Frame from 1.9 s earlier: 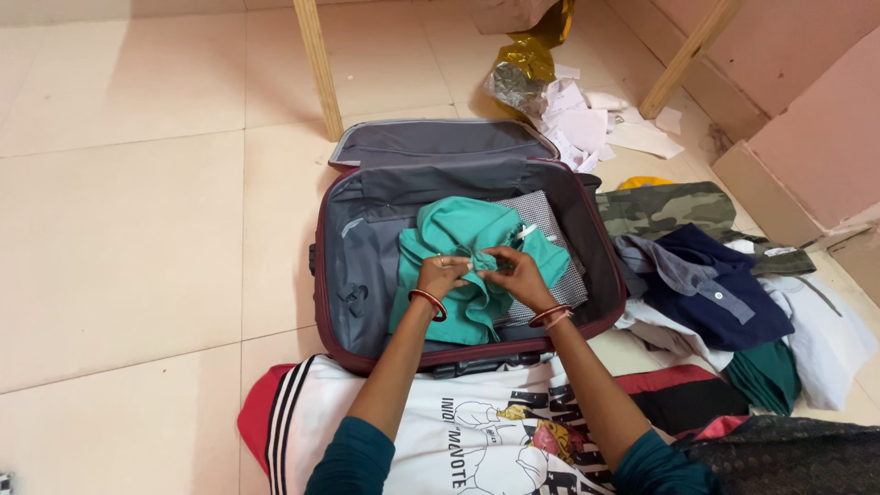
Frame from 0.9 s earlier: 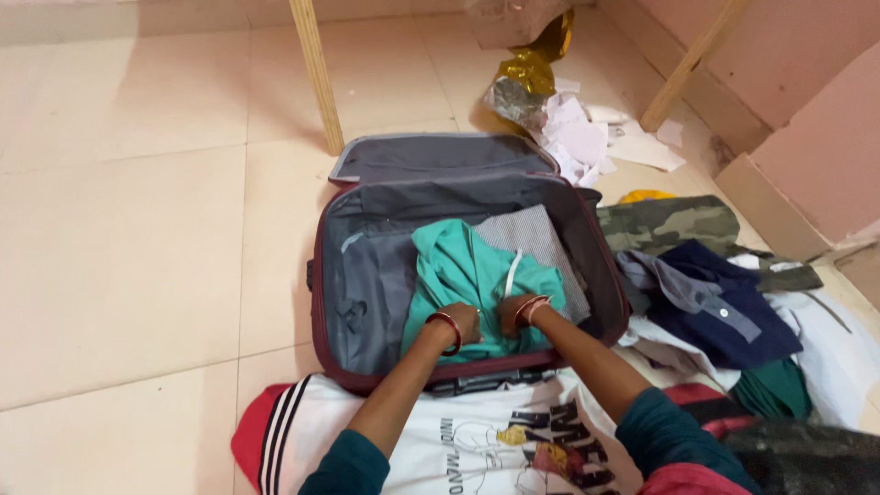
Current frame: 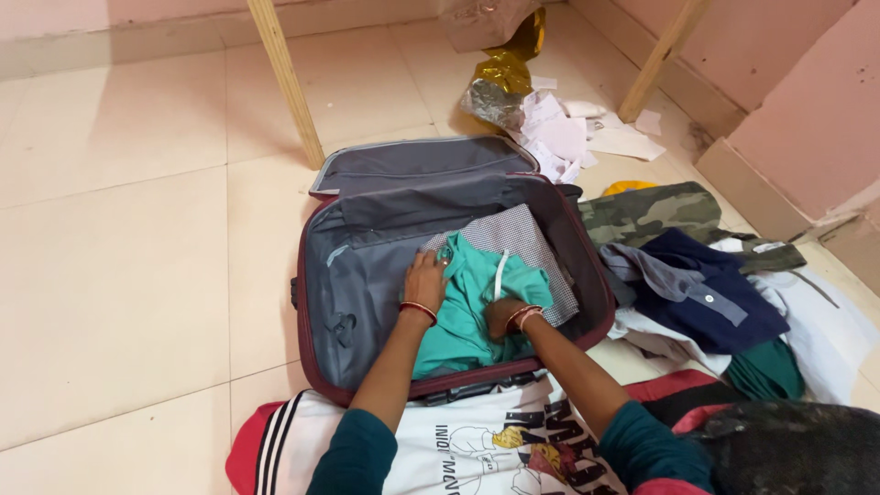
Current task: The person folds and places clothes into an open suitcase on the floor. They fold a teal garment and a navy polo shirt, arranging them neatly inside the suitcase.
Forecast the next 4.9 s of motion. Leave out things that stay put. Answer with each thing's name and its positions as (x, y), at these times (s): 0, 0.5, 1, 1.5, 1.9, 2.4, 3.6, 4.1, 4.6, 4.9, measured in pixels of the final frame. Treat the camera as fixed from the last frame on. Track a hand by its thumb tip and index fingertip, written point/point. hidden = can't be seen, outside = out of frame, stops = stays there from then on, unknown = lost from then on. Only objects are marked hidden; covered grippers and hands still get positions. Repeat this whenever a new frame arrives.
teal drawstring shorts: (470, 302) (469, 298) (469, 300) (517, 243) (484, 221) (447, 219) (463, 290) (462, 297) (461, 290) (457, 290)
left hand: (446, 280)/(446, 262) (437, 277)/(443, 265) (398, 255)/(393, 246) (328, 230)/(325, 213) (307, 233)/(313, 214) (298, 269)/(309, 259) (424, 304)/(399, 257) (365, 272)/(345, 252) (424, 263)/(417, 233) (414, 275)/(395, 243)
right hand: (502, 337)/(501, 329) (498, 335)/(499, 328) (534, 274)/(524, 261) (694, 186)/(702, 175) (651, 136)/(646, 121) (602, 211)/(578, 197) (505, 241)/(513, 208) (501, 242)/(510, 212) (498, 237)/(508, 207) (447, 287)/(439, 255)

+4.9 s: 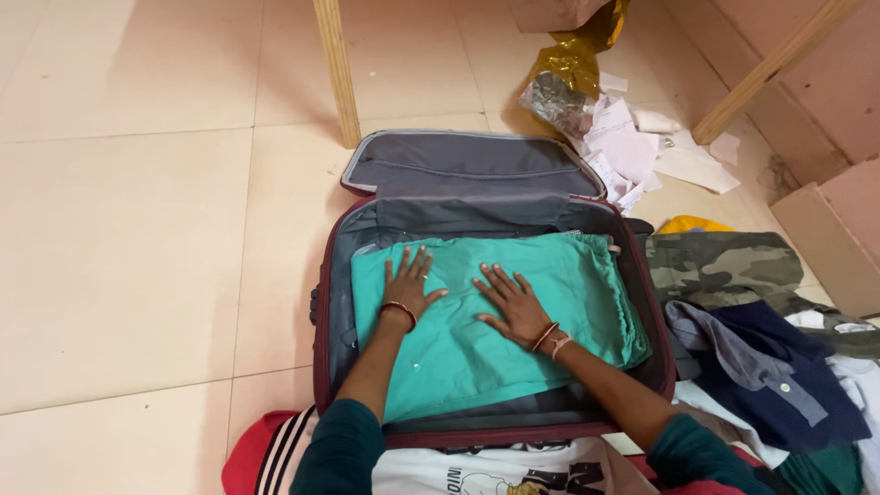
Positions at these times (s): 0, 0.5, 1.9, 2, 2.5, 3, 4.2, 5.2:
left hand: (445, 292)/(429, 252) (435, 315)/(435, 281) (392, 315)/(388, 315) (391, 304)/(389, 306) (331, 216)/(326, 203) (350, 215)/(352, 210) (408, 295)/(407, 267) (414, 304)/(418, 258)
right hand: (483, 317)/(479, 278) (513, 291)/(519, 255) (469, 334)/(457, 306) (469, 334)/(456, 305) (468, 336)/(456, 308) (468, 336)/(456, 308) (429, 378)/(397, 365) (516, 262)/(531, 230)

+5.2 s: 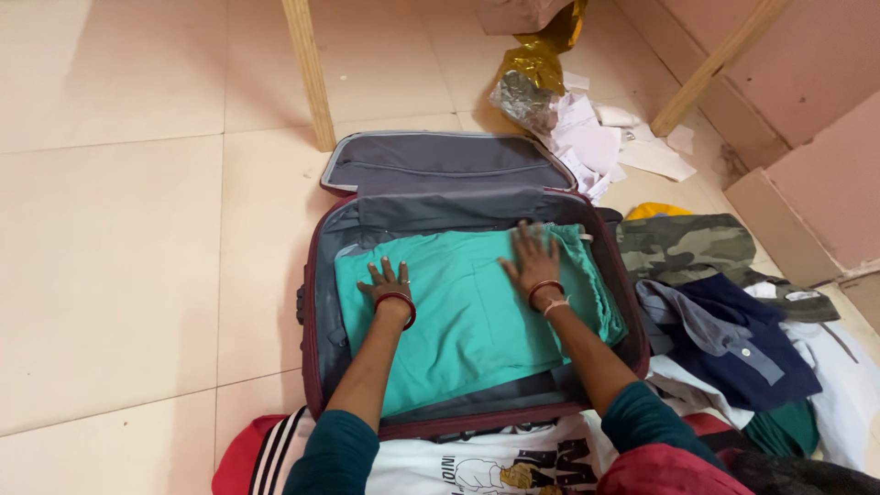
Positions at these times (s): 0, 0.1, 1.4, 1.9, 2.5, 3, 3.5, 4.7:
left hand: (400, 306)/(402, 260) (403, 303)/(402, 261) (432, 286)/(440, 254) (400, 267)/(395, 247) (369, 280)/(353, 250) (482, 329)/(468, 314) (504, 385)/(499, 377) (514, 371)/(518, 374)
right hand: (498, 259)/(511, 227) (512, 249)/(529, 223) (521, 245)/(521, 226) (502, 264)/(512, 234) (525, 253)/(543, 226) stops

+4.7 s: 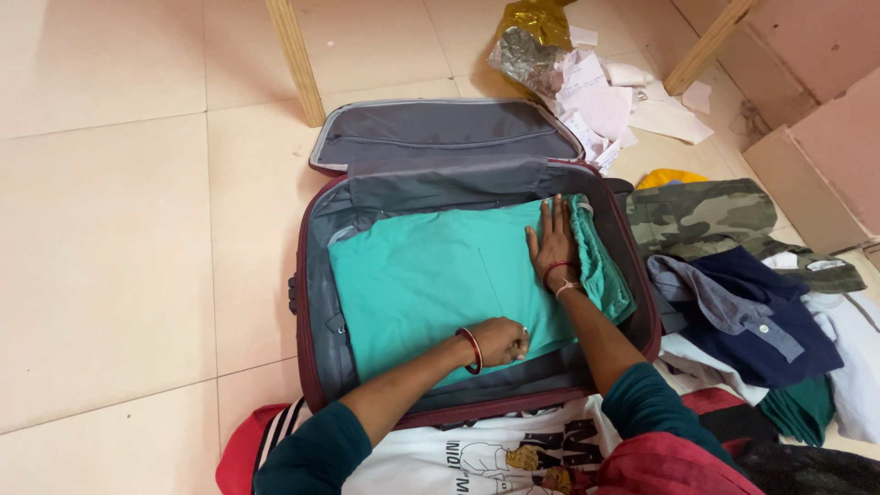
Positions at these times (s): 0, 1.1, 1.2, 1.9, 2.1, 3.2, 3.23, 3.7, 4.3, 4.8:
teal drawstring shorts: (476, 289) (474, 286) (475, 287) (475, 291) (478, 293) (477, 293) (478, 295) (478, 294) (498, 305) (520, 284)
left hand: (515, 352)/(519, 355) (473, 375)/(472, 368) (472, 370)/(468, 361) (477, 310)/(459, 302) (407, 305)/(408, 265) (407, 317)/(399, 266) (403, 311)/(393, 266) (352, 289)/(343, 287) (402, 271)/(401, 276) (420, 262)/(421, 278)
right hand: (528, 227)/(547, 200) (529, 228)/(546, 201) (529, 228)/(546, 201) (527, 228)/(543, 201) (514, 229)/(533, 198) (531, 268)/(546, 233) (531, 269)/(546, 235) (532, 271)/(546, 237) (473, 289)/(488, 247) (517, 257)/(510, 246)

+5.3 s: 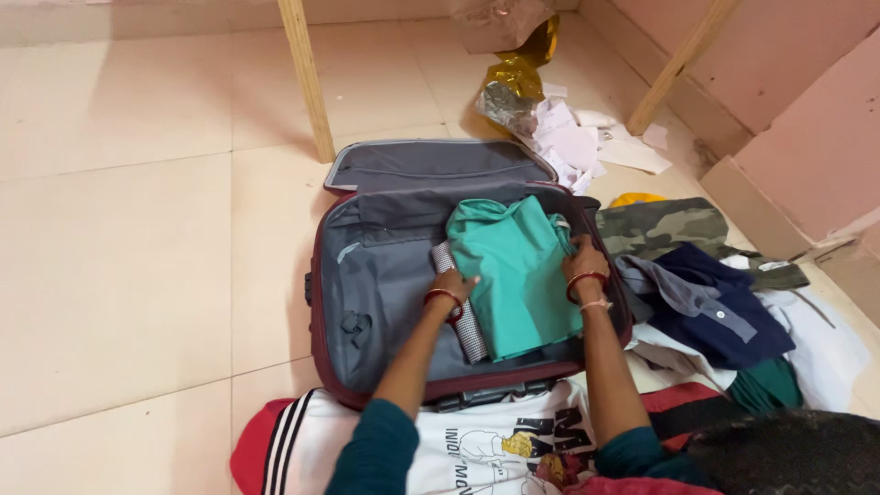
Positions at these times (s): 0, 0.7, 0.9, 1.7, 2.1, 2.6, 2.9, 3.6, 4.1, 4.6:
teal drawstring shorts: (514, 275) (516, 273) (490, 279) (485, 284) (489, 280) (436, 292) (431, 292) (427, 289) (439, 282) (439, 282)
left hand: (479, 278)/(460, 285) (481, 270)/(471, 274) (444, 265)/(429, 272) (464, 268)/(459, 249) (503, 268)/(483, 257) (343, 260)/(334, 240) (336, 259)/(325, 233) (329, 267)/(334, 237) (336, 251)/(334, 243) (333, 251)/(329, 237)
right hand: (571, 255)/(578, 243) (569, 247)/(575, 243) (572, 244)/(576, 241) (518, 269)/(541, 255) (517, 271)/(528, 265) (434, 291)/(425, 284) (422, 240)/(428, 225) (398, 238)/(398, 224) (381, 291)/(377, 277) (359, 247)/(360, 234)

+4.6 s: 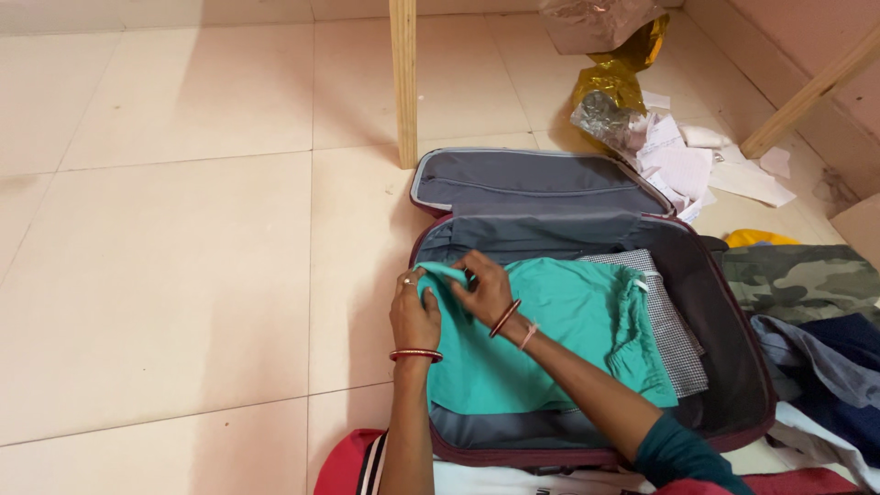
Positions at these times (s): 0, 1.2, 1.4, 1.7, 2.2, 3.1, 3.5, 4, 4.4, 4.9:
teal drawstring shorts: (540, 334) (531, 341) (532, 339) (533, 340) (556, 338) (586, 336) (582, 333) (570, 316) (494, 312) (492, 321)
left hand: (424, 287)/(420, 270) (419, 304)/(409, 262) (418, 305)/(407, 260) (429, 302)/(400, 257) (473, 311)/(440, 257) (471, 313)/(437, 267) (472, 310)/(438, 266) (459, 293)/(420, 260) (448, 285)/(403, 254) (473, 312)/(436, 272)
right hand: (448, 281)/(451, 266) (513, 314)/(496, 280) (502, 314)/(500, 309) (497, 295)/(494, 284) (531, 311)/(509, 294) (625, 301)/(639, 297) (608, 309)/(634, 315) (585, 295)/(577, 281) (525, 288)/(533, 280) (529, 297)/(539, 283)

